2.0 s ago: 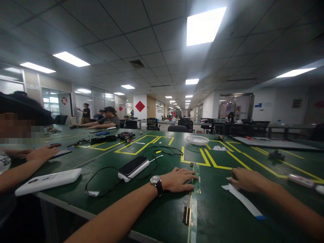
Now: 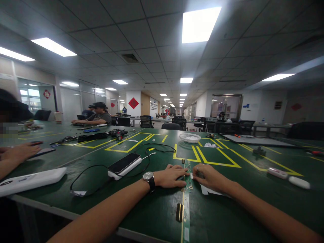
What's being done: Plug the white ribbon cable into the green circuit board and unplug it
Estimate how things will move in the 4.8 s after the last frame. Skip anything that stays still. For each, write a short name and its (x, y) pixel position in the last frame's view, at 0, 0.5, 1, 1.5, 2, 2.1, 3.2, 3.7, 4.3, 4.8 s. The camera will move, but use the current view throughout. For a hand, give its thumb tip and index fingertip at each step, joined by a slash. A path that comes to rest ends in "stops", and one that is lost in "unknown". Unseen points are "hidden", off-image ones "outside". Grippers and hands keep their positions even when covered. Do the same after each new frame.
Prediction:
long green circuit board: (186, 198) (186, 194) (197, 169) (196, 168) (196, 169) (195, 168) (184, 198) stops
white ribbon cable: (212, 192) (219, 192) (219, 192) (219, 192) (219, 192) (219, 192) (229, 197) (221, 195) (213, 196) (213, 193)
left hand: (187, 185)/(192, 176) (185, 171)/(190, 163) (182, 166)/(185, 163) (183, 169)/(185, 166) (183, 168)/(185, 165) (182, 167)/(183, 164) (186, 186)/(190, 172) stops
right hand: (194, 177)/(195, 179) (194, 173)/(188, 175) (211, 165)/(213, 171) (207, 171)/(211, 171) (211, 170)/(209, 172) (207, 170)/(204, 169) (210, 176)/(206, 173) (200, 179)/(199, 177) (194, 179)/(193, 177) (193, 179)/(193, 178)

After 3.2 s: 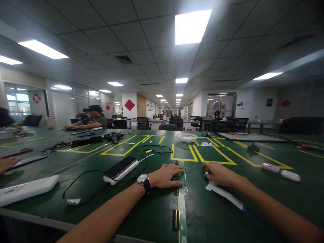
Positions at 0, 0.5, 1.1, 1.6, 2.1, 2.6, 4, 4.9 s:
long green circuit board: (182, 199) (183, 200) (184, 201) (182, 200) (183, 195) (194, 167) (196, 167) (179, 196)
white ribbon cable: (225, 194) (217, 194) (208, 195) (207, 192) (210, 192) stops
left hand: (184, 186)/(187, 172) (185, 186)/(188, 173) (186, 185)/(188, 173) (185, 185)/(189, 171) (182, 170)/(184, 159) (178, 164)/(180, 159) (179, 166)/(181, 162) (183, 182)/(186, 168)
right hand: (207, 175)/(203, 172) (198, 178)/(196, 176) (192, 179)/(190, 176) (191, 179)/(190, 178) (190, 174)/(183, 176) (210, 164)/(211, 169) (211, 165)/(212, 171) (195, 176)/(190, 174)

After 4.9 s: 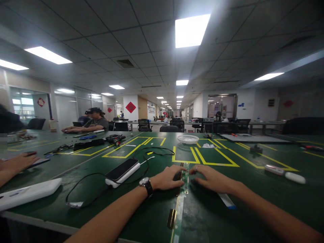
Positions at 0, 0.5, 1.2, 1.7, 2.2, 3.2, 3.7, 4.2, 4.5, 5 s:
long green circuit board: (181, 199) (183, 200) (184, 202) (182, 202) (181, 201) (196, 167) (195, 167) (195, 167) (195, 166) (182, 182)
white ribbon cable: (225, 199) (229, 194) (207, 196) (205, 195) (207, 194) (215, 190) stops
left hand: (185, 184)/(187, 170) (186, 186)/(187, 175) (187, 186)/(187, 175) (185, 186)/(188, 176) (185, 183)/(189, 175) (179, 168)/(181, 166) (180, 171)/(181, 166) (180, 170)/(181, 166) (179, 168)/(180, 165) (178, 173)/(182, 168)
right hand: (196, 178)/(192, 176) (209, 178)/(208, 177) (193, 180)/(192, 179) (192, 180)/(192, 181) (191, 178)/(191, 180) (204, 166)/(205, 169) (202, 173)/(204, 170) (208, 168)/(209, 171) (205, 168)/(206, 171) (196, 182)/(190, 177)

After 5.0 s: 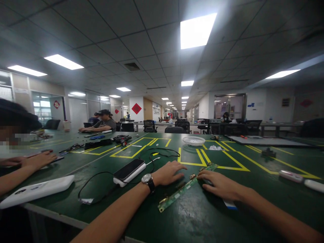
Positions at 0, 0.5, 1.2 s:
long green circuit board: (188, 185) (194, 201) (195, 204)
left hand: (184, 175)/(188, 170) (192, 191)/(195, 176) (193, 191)/(196, 181)
right hand: (202, 185)/(196, 180) (210, 174)/(209, 174) (204, 187)/(201, 184)

